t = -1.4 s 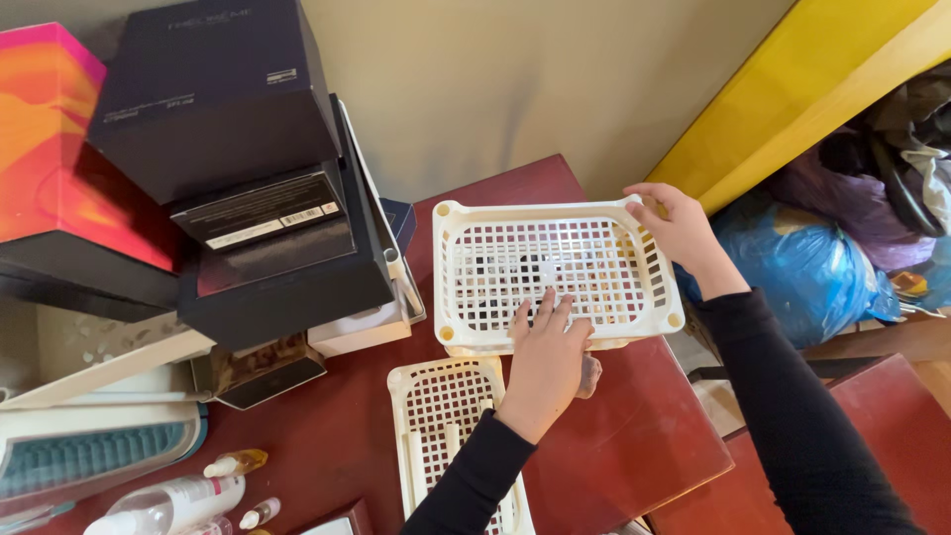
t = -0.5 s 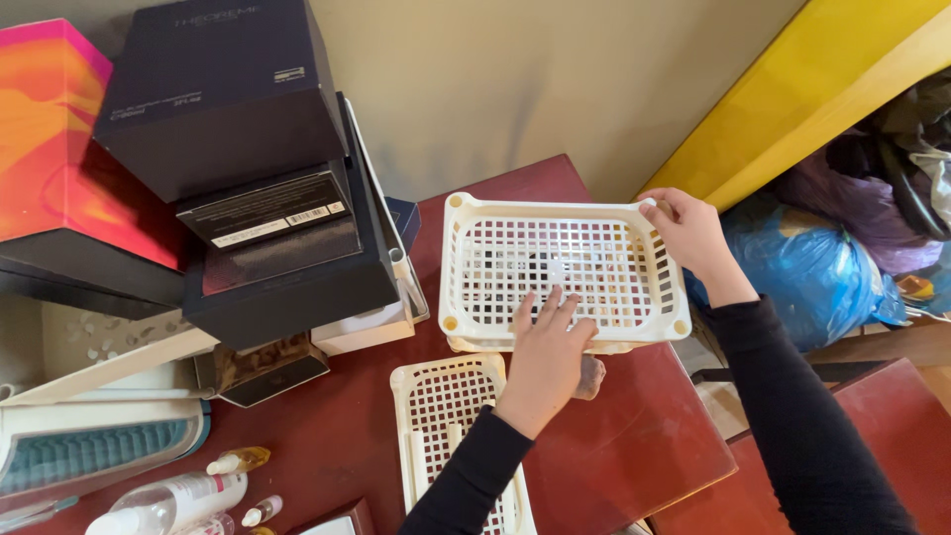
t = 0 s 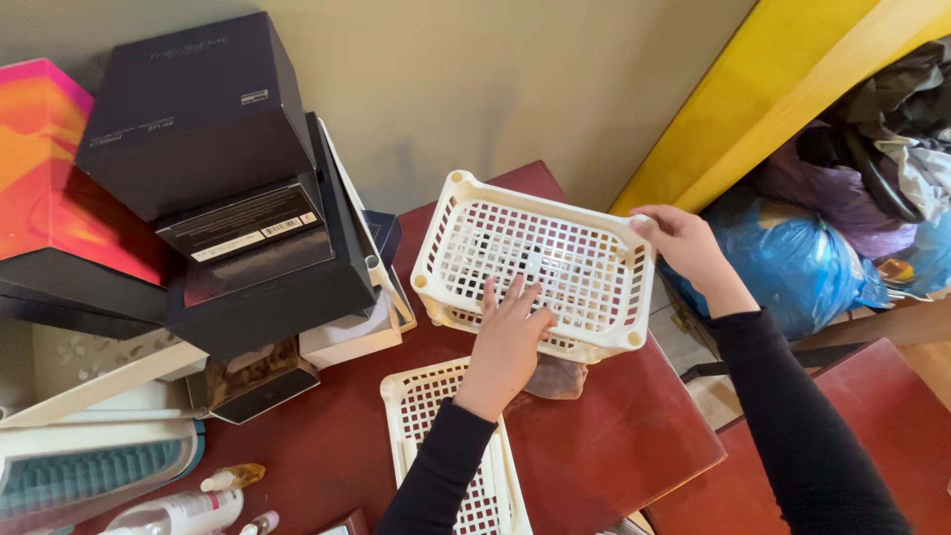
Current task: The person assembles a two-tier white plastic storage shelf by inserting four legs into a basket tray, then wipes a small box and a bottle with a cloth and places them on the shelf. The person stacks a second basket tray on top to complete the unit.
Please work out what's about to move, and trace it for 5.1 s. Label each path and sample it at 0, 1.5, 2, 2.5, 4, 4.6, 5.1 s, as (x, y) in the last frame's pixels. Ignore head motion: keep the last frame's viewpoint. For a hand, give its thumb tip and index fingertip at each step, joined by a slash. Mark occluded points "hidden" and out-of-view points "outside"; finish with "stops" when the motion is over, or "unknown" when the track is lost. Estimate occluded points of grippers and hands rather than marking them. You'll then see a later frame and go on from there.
white plastic basket shelf: (535, 267) (525, 265) (526, 264) (547, 262) (554, 270) (567, 262) (565, 261)
left hand: (544, 327)/(548, 322) (641, 336)/(642, 286) (659, 343)/(647, 285) (459, 268)/(450, 223) (473, 315)/(442, 287) (453, 214)/(461, 228) (451, 216)/(458, 227)
right hand: (639, 223)/(637, 219) (633, 203)/(611, 218) (655, 207)/(642, 202) (634, 305)/(652, 241) (499, 334)/(484, 316) (473, 292)/(459, 255) (474, 282)/(463, 244)

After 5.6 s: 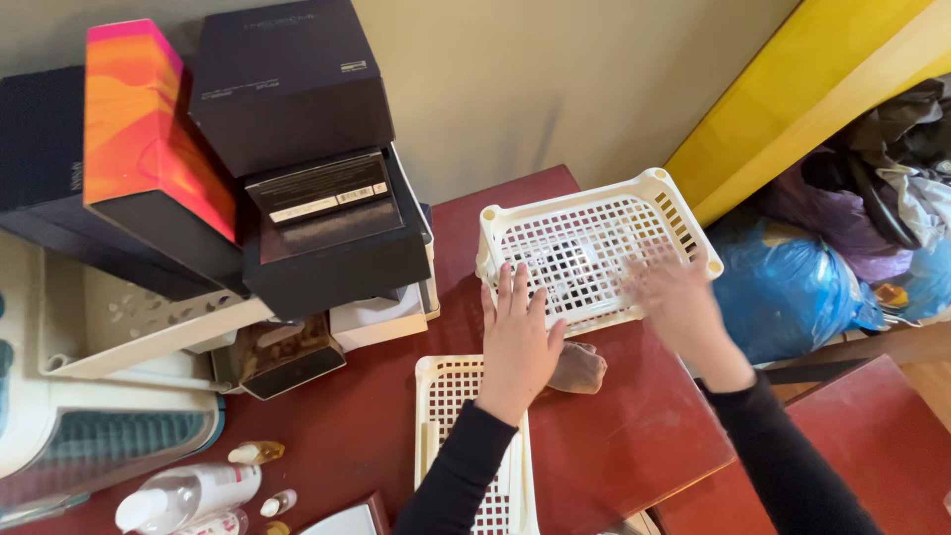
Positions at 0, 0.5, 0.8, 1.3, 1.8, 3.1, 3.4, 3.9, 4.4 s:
white plastic tube leg: hidden hidden hidden hidden hidden (567, 328) (565, 285) (543, 292) (542, 296)
left hand: (563, 322)/(543, 286) (569, 332)/(538, 291) (569, 330)/(537, 291) (555, 325)/(535, 301) (521, 359)/(501, 316) (567, 327)/(557, 288) (509, 327)/(496, 293) (527, 332)/(504, 301) (527, 331)/(519, 322)
right hand: (645, 291)/(628, 267) (696, 246)/(702, 216) (711, 250)/(679, 241) (713, 248)/(689, 242) (699, 278)/(737, 256) (561, 346)/(547, 322) (544, 309)/(539, 293) (537, 322)/(528, 304) (536, 320)/(523, 308)

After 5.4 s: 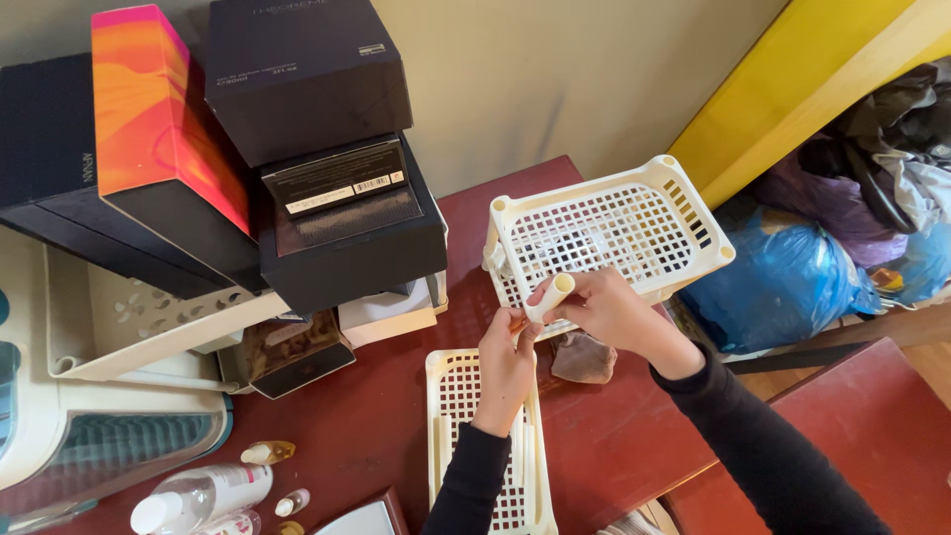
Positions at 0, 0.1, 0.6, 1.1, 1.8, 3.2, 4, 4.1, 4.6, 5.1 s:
white plastic tube leg: (519, 443) (519, 443) (519, 443) (526, 415) (623, 275) (511, 169) (504, 175) (508, 175) (503, 186) (500, 178)
left hand: (537, 320)/(529, 320) (536, 321)/(530, 321) (524, 359)/(515, 343) (533, 403)/(519, 385) (560, 321)/(522, 294) (524, 254)/(494, 222) (519, 252)/(491, 225) (518, 253)/(489, 227) (516, 255)/(489, 228) (503, 262)/(486, 238)
right hand: (547, 314)/(536, 298) (545, 314)/(538, 297) (566, 311)/(564, 264) (589, 333)/(583, 313) (608, 291)/(593, 269) (512, 192)/(500, 180) (510, 193)/(498, 183) (514, 194)/(498, 182) (498, 208)/(503, 191) (532, 210)/(536, 182)

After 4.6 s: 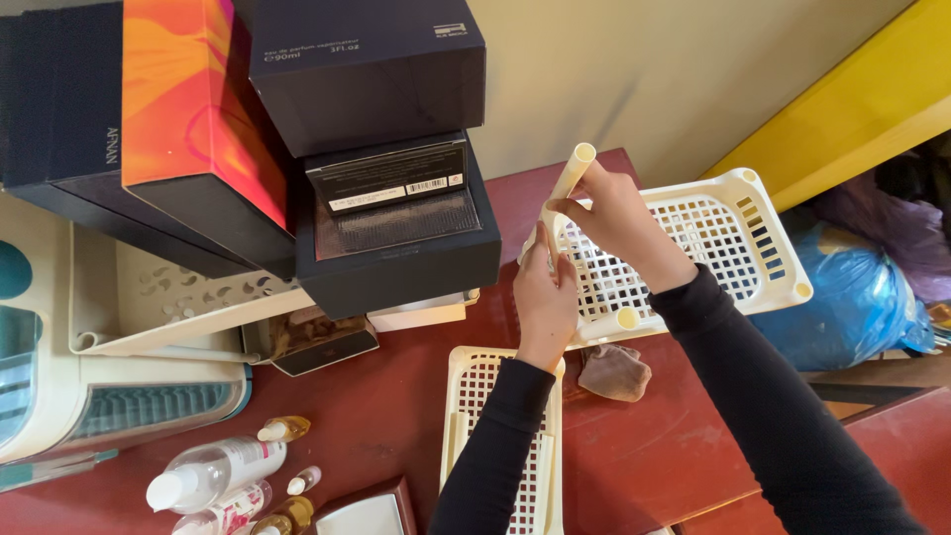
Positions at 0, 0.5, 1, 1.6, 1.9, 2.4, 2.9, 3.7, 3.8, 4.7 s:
white plastic tube leg: (459, 438) (459, 438) (454, 419) (600, 402) (710, 377) (892, 260) (857, 259) (850, 264) (851, 265) (859, 267)
left hand: (566, 256)/(540, 223) (552, 264)/(537, 234) (479, 406)/(470, 393) (609, 413)/(609, 400) (748, 360)/(753, 344) (716, 333)/(715, 301) (695, 325)/(702, 308) stops
right hand: (555, 204)/(564, 186) (592, 210)/(601, 179) (629, 336)/(631, 319) (646, 360)/(638, 329) (713, 392)/(689, 360) (850, 284)/(863, 254) (832, 287)/(824, 262) (820, 287)/(821, 264) (820, 285)/(822, 265) (817, 279)/(820, 265)

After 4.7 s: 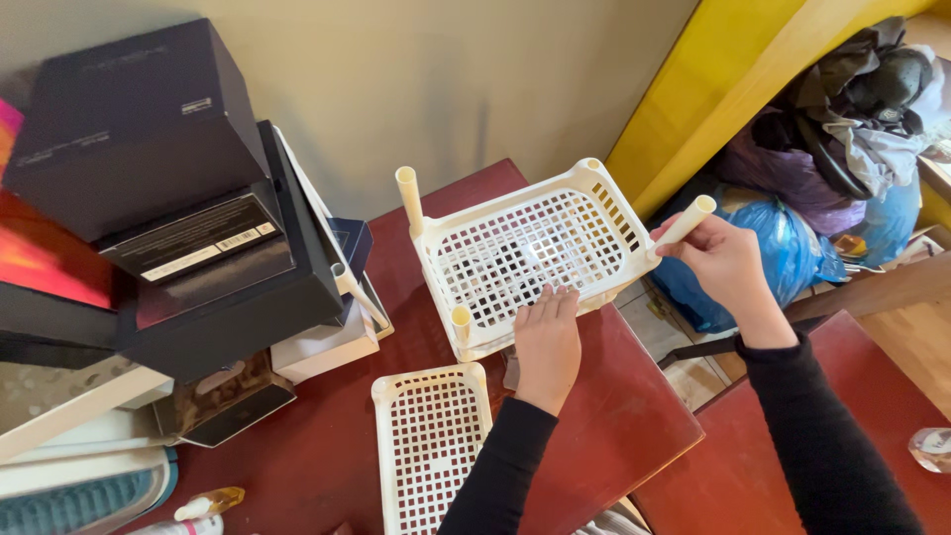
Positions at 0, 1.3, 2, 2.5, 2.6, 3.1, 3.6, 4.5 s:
white plastic tube leg: (682, 226) (690, 262) stops
white plastic tube leg: hidden (483, 493) (505, 428) (669, 277) (704, 231) (740, 100) (651, 123) (637, 140)
left hand: (569, 311)/(572, 294) (504, 472)/(477, 451) (504, 412)/(491, 377) (598, 337)/(587, 305) (599, 325)/(587, 293) (580, 306)/(579, 301) (577, 319)/(579, 314) (579, 328)/(578, 325)
right hand: (661, 243)/(661, 230) (495, 410)/(487, 390) (531, 427)/(503, 395) (679, 288)/(648, 246) (710, 238)/(681, 200) (731, 116)/(735, 83) (642, 144)/(638, 116) (628, 166)/(625, 140)

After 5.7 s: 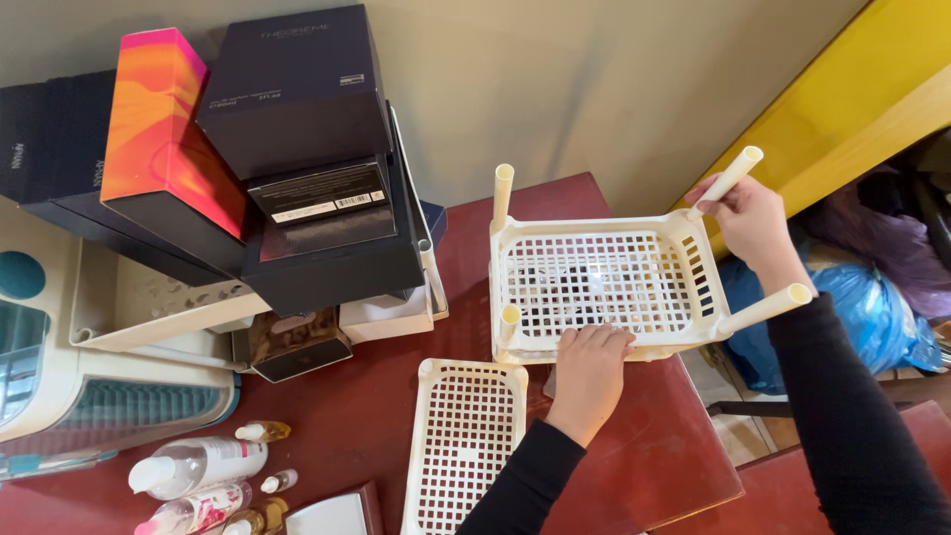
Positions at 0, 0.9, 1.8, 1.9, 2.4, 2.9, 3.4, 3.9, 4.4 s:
left hand: (631, 347)/(630, 339) (628, 344)/(629, 335) (613, 359)/(621, 337) (574, 368)/(583, 349) (531, 347)/(503, 315) (531, 341)/(509, 313) (516, 329)/(506, 316) stops
right hand: (705, 204)/(700, 191) (700, 207)/(695, 193) (723, 266)/(726, 238) (712, 314)/(712, 281) (689, 335)/(693, 314) (691, 329)/(693, 305) (714, 323)/(721, 297) stops

